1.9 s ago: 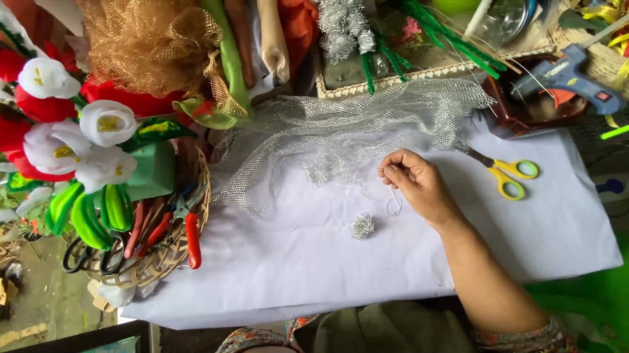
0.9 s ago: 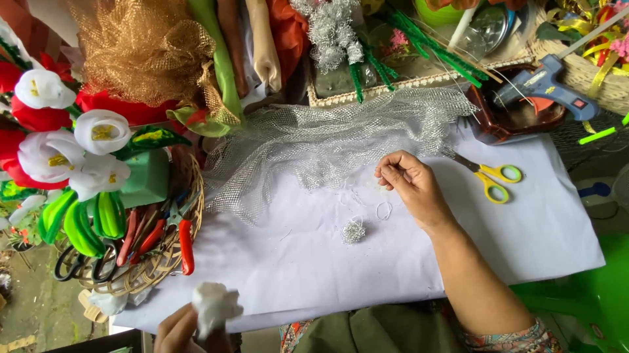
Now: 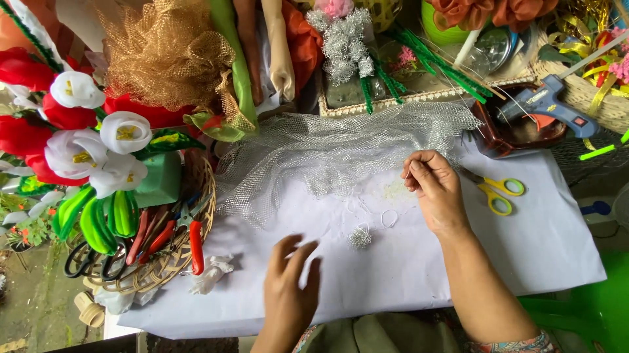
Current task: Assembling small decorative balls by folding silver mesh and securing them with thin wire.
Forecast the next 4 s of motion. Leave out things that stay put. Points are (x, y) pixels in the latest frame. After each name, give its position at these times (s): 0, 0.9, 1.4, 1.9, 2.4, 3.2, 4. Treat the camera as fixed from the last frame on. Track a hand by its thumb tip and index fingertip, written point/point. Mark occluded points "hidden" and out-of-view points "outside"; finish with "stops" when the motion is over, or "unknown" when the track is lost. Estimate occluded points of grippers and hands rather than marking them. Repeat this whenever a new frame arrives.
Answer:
thin silver wire: (395, 210) (377, 170) (368, 168) (369, 167) (370, 166) (364, 170) (360, 170)
left hand: (317, 257)/(317, 244) (361, 170)/(362, 170) (349, 163)/(350, 164) (347, 163)/(350, 164) (349, 168)/(352, 163) (361, 168)/(360, 169) (351, 167)/(350, 168)
right hand: (413, 166)/(410, 163) (392, 156)/(379, 150) (374, 168)/(365, 169) (376, 162)/(372, 165) (376, 161)/(375, 165) (366, 168)/(366, 169) (386, 160)/(379, 155)

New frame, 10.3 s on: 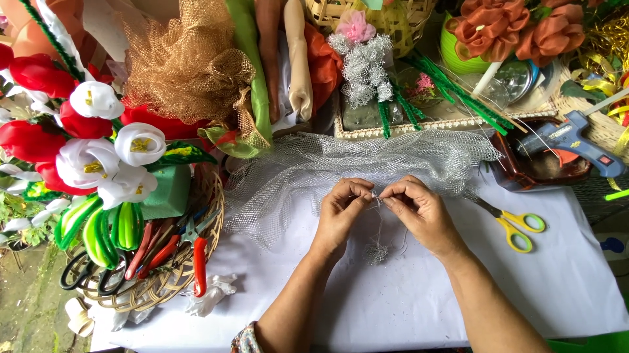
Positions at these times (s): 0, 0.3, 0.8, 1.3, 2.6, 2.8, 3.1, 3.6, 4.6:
left hand: (370, 197)/(369, 198) (367, 196)/(368, 198) (368, 198)/(368, 200) (368, 197)/(368, 201) (372, 200)/(370, 198) (372, 202)/(370, 201) (369, 202)/(368, 201) (364, 198)/(363, 196) (368, 195)/(369, 183)

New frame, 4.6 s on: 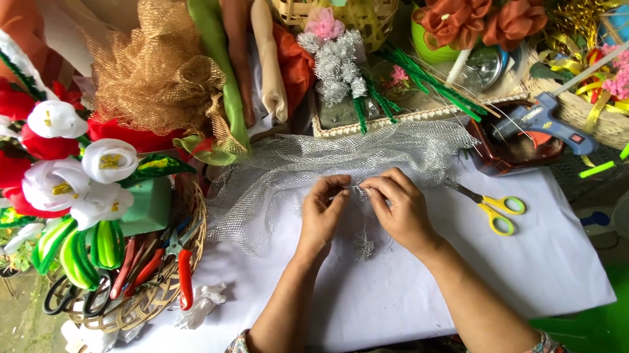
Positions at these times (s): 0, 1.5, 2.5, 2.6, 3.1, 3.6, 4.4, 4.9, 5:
small silver mesh ball: (364, 248) (364, 248) (364, 248) (364, 248) (364, 248) (364, 248) (364, 248) (364, 231) (362, 229)
left hand: (349, 192)/(350, 180) (349, 193)/(346, 191) (349, 193)/(348, 191) (349, 192)/(349, 191) (349, 192)/(349, 191) (349, 192)/(348, 191) (353, 193)/(351, 191) (341, 187)/(340, 187) (340, 186)/(338, 186)

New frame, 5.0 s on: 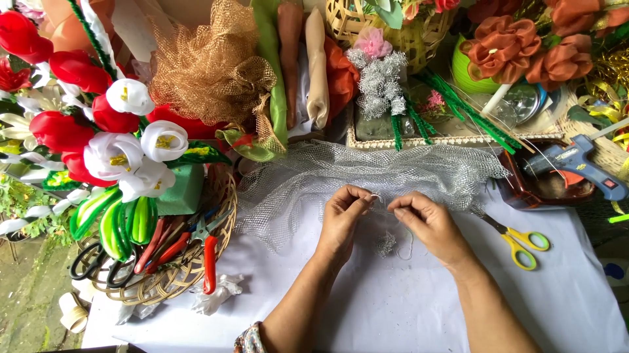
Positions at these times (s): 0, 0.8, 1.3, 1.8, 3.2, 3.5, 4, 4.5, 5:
left hand: (372, 197)/(370, 197) (383, 205)/(380, 206) (386, 207)/(384, 207) (385, 206)/(384, 207) (381, 204)/(382, 205) (382, 205)/(382, 205) (383, 206)/(381, 205) (374, 199)/(376, 194) (380, 202)/(384, 209)

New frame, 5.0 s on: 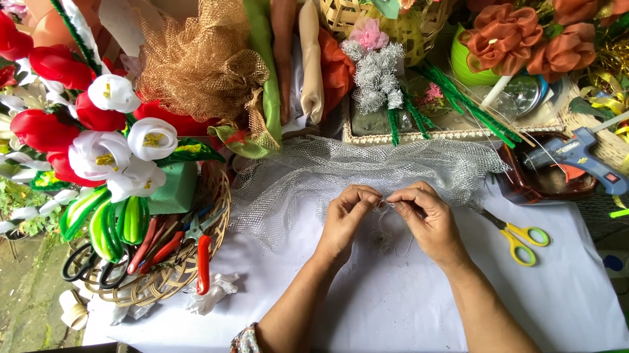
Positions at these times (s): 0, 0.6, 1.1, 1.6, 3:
thin silver wire: (383, 205) (383, 199) (380, 202) (383, 203) (452, 215)
left hand: (376, 199)/(380, 206) (376, 203)/(373, 204) (379, 204)/(377, 204) (373, 199)/(373, 199) (349, 198)/(350, 201)
right hand: (396, 200)/(390, 198) (404, 196)/(397, 197) (395, 204)/(385, 198) (403, 198)/(394, 194) (509, 178)/(512, 178)

